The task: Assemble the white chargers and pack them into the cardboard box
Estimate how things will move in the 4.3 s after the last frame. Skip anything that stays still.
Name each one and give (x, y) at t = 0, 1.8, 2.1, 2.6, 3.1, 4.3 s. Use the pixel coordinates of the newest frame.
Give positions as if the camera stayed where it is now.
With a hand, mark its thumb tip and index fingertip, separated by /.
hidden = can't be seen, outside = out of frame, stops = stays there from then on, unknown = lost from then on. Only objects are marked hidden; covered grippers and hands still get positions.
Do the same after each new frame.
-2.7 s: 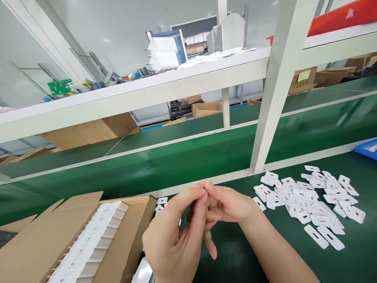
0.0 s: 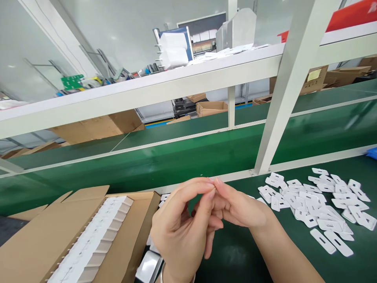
right hand: (213, 166)/(217, 227) (214, 172)/(208, 216) (217, 168)/(213, 218) (214, 171)/(207, 216) (216, 167)/(212, 224) (213, 173)/(208, 212)

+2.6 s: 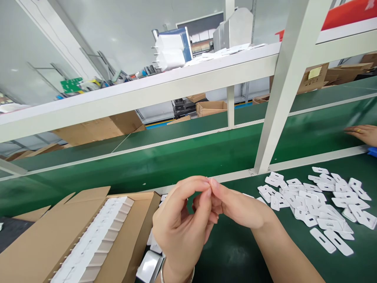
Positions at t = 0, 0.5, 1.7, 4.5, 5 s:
left hand: (201, 188)/(208, 188) (201, 191)/(206, 189) (203, 188)/(210, 188) (226, 170)/(226, 162) (212, 168)/(222, 165)
right hand: (210, 171)/(204, 216) (212, 167)/(208, 223) (209, 173)/(205, 212) unknown

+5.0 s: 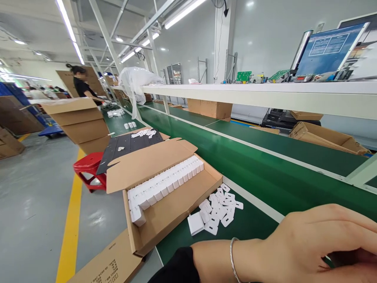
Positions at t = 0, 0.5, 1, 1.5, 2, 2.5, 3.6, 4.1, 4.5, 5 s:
left hand: outside outside outside outside (376, 282)/outside (349, 256)/outside outside/(355, 267) (332, 206)/outside (347, 218)/outside (351, 242)/outside

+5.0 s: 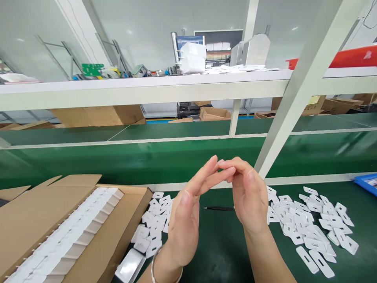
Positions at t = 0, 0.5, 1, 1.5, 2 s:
left hand: (188, 187)/(217, 159) (186, 172)/(232, 180) (195, 180)/(235, 186) (196, 182)/(235, 186) (196, 184)/(236, 187)
right hand: (246, 165)/(220, 166) (213, 187)/(226, 172) (241, 177)/(221, 181) (236, 179)/(221, 180) (238, 182)/(221, 182)

